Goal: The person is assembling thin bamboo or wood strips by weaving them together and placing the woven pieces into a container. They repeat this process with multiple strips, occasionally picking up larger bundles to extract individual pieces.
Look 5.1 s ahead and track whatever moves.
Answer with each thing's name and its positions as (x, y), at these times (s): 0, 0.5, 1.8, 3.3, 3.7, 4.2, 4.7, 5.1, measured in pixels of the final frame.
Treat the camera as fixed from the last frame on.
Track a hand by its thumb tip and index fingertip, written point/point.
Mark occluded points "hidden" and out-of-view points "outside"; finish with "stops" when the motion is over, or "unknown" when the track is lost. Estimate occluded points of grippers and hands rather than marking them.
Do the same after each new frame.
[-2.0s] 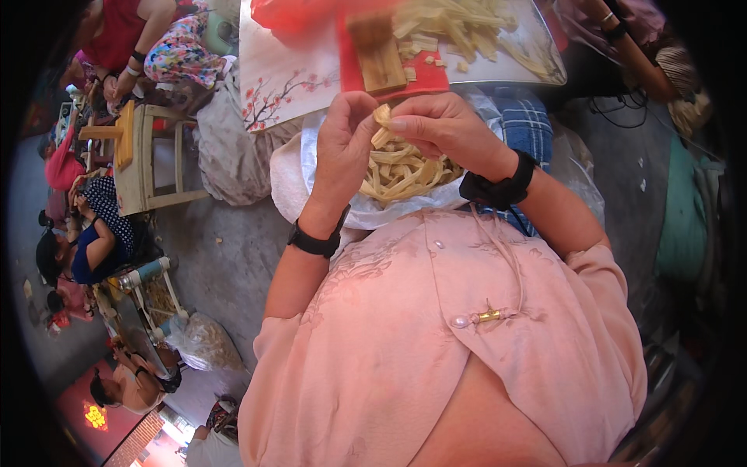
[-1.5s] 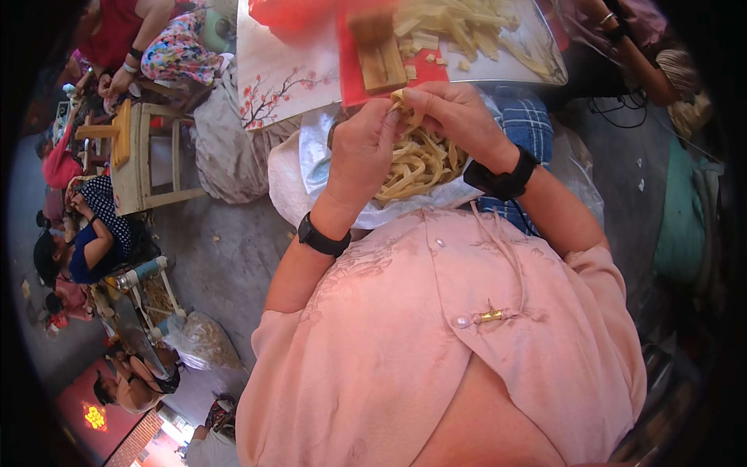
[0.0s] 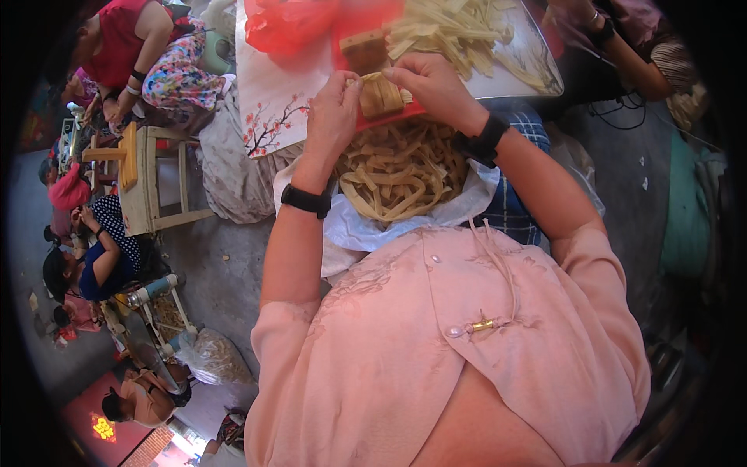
short pale yellow strip: (372, 78) (367, 129) (375, 139) (378, 103) (377, 85) (360, 119) (387, 146) hidden
left hand: (361, 85)/(360, 86) (388, 142)/(407, 148) (374, 133)/(377, 123) (374, 109)/(379, 101) (366, 84)/(366, 85) (354, 119)/(362, 106) (381, 145)/(385, 135) (402, 156)/(397, 128)
right hand: (392, 75)/(399, 84) (386, 139)/(383, 128) (395, 141)/(381, 139) (400, 99)/(407, 112) (395, 79)/(400, 87) (430, 46)/(431, 47) (394, 140)/(397, 155) (418, 204)/(421, 202)

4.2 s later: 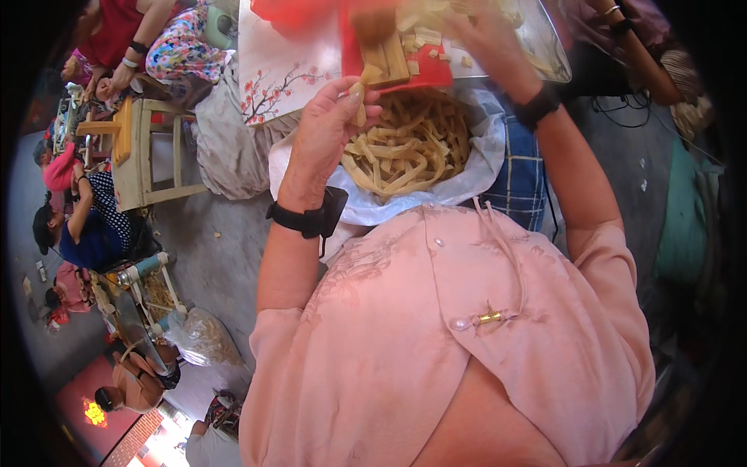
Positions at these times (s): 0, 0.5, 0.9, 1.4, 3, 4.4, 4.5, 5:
short pale yellow strip: (362, 93) (388, 121) hidden hidden hidden hidden hidden hidden
long pale yellow strip: hidden hidden hidden (422, 143) (604, 122) (400, 109) (390, 133) (386, 121)
left hand: (356, 93)/(364, 81) (382, 119)/(387, 109) (401, 133)/(398, 106) (417, 143)/(417, 132) (474, 181)/(491, 170) (393, 119)/(399, 120) (384, 116)/(403, 123) (390, 132)/(401, 124)
right hand: (437, 25)/(438, 27) (396, 114)/(398, 131) (416, 183)/(419, 182) (452, 121)/(447, 132) unknown

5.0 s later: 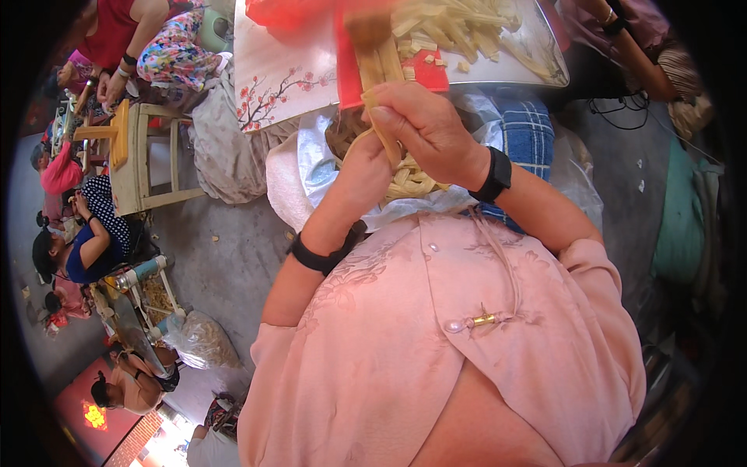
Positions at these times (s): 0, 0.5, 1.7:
long pale yellow strip: (383, 126) (372, 123) (403, 103)
left hand: (388, 137)/(399, 129) (360, 122)/(370, 101) (363, 121)/(357, 94)
right hand: (381, 115)/(387, 120) (386, 118)/(388, 126) (424, 96)/(417, 108)

